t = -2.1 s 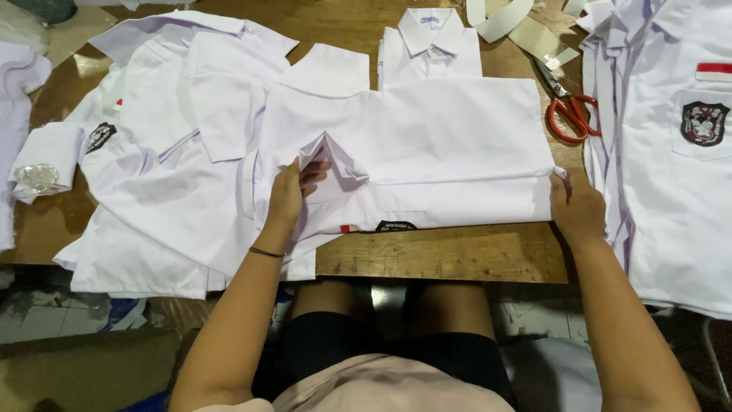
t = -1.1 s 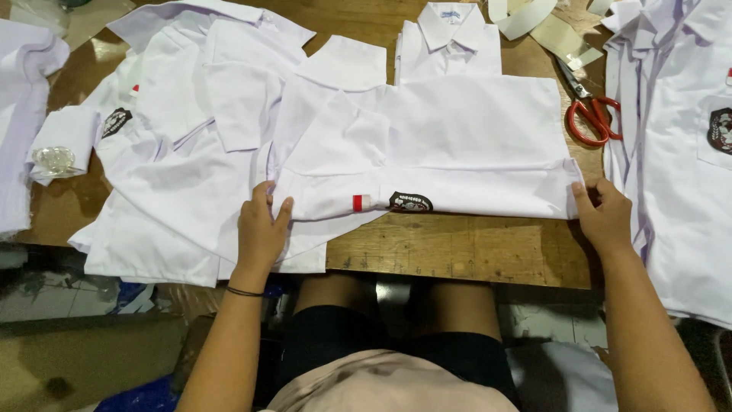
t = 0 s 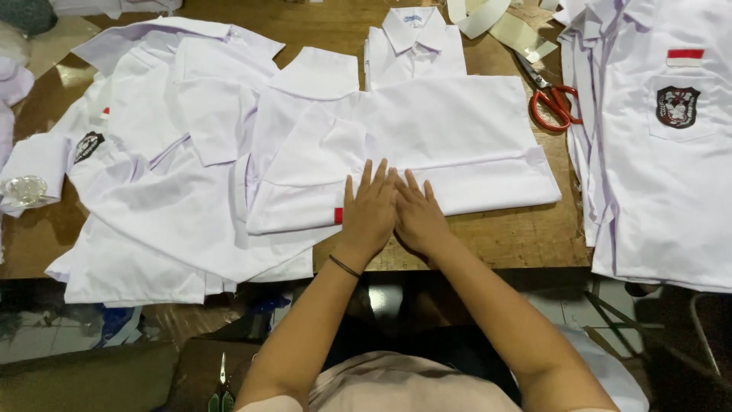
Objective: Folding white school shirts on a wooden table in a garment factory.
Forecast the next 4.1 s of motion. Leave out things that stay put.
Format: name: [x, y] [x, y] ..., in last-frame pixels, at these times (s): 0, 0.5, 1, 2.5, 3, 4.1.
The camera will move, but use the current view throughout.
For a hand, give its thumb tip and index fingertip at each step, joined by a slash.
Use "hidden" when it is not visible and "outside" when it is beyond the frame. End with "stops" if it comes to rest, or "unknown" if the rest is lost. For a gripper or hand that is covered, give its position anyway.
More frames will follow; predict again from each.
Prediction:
left hand: [393, 195]/[392, 172] [311, 202]/[304, 178] [376, 199]/[374, 170] [395, 210]/[392, 181] [347, 209]/[340, 184] [394, 218]/[391, 191]
right hand: [393, 214]/[387, 186] [502, 183]/[515, 159] [404, 201]/[403, 172] [399, 207]/[399, 179] [486, 188]/[496, 165] [409, 228]/[420, 190]

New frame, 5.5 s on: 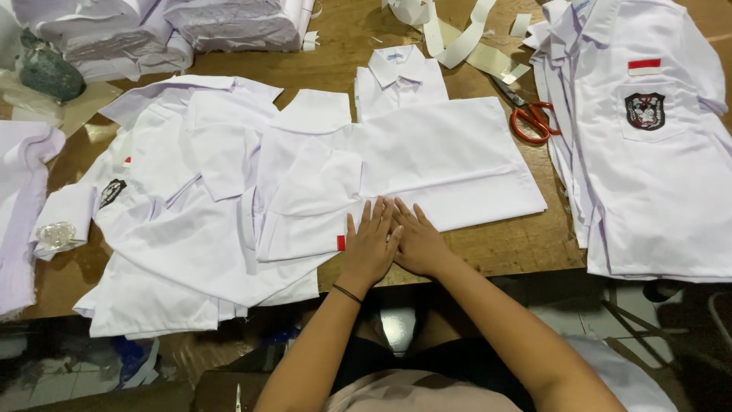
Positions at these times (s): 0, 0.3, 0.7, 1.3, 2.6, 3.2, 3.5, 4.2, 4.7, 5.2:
left hand: [402, 228]/[393, 203] [386, 230]/[379, 207] [347, 232]/[340, 212] [324, 229]/[315, 208] [315, 225]/[306, 203] [387, 218]/[386, 191] [382, 225]/[372, 200] [328, 229]/[319, 207] [336, 233]/[318, 208] [339, 232]/[319, 208]
right hand: [387, 249]/[382, 213] [393, 243]/[399, 203] [459, 211]/[468, 186] [477, 198]/[486, 177] [487, 195]/[491, 173] [390, 221]/[387, 201] [394, 225]/[386, 206] [491, 194]/[493, 175] [340, 272]/[341, 237] [436, 246]/[441, 216]

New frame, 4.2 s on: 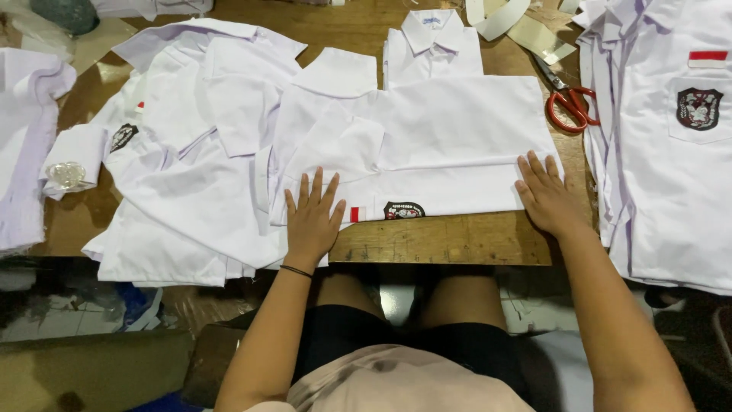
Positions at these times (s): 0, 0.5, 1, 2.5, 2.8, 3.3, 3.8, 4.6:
left hand: [344, 200]/[337, 176] [353, 204]/[336, 176] [356, 203]/[336, 177] [352, 198]/[338, 175] [351, 199]/[337, 175] [352, 198]/[339, 175] [349, 200]/[338, 176] [352, 214]/[344, 185]
right hand: [517, 181]/[521, 161] [353, 245]/[357, 209] [454, 229]/[462, 199] [515, 161]/[482, 167] [582, 163]/[554, 165] [464, 156]/[433, 166] [573, 153]/[561, 151] [469, 202]/[467, 177]

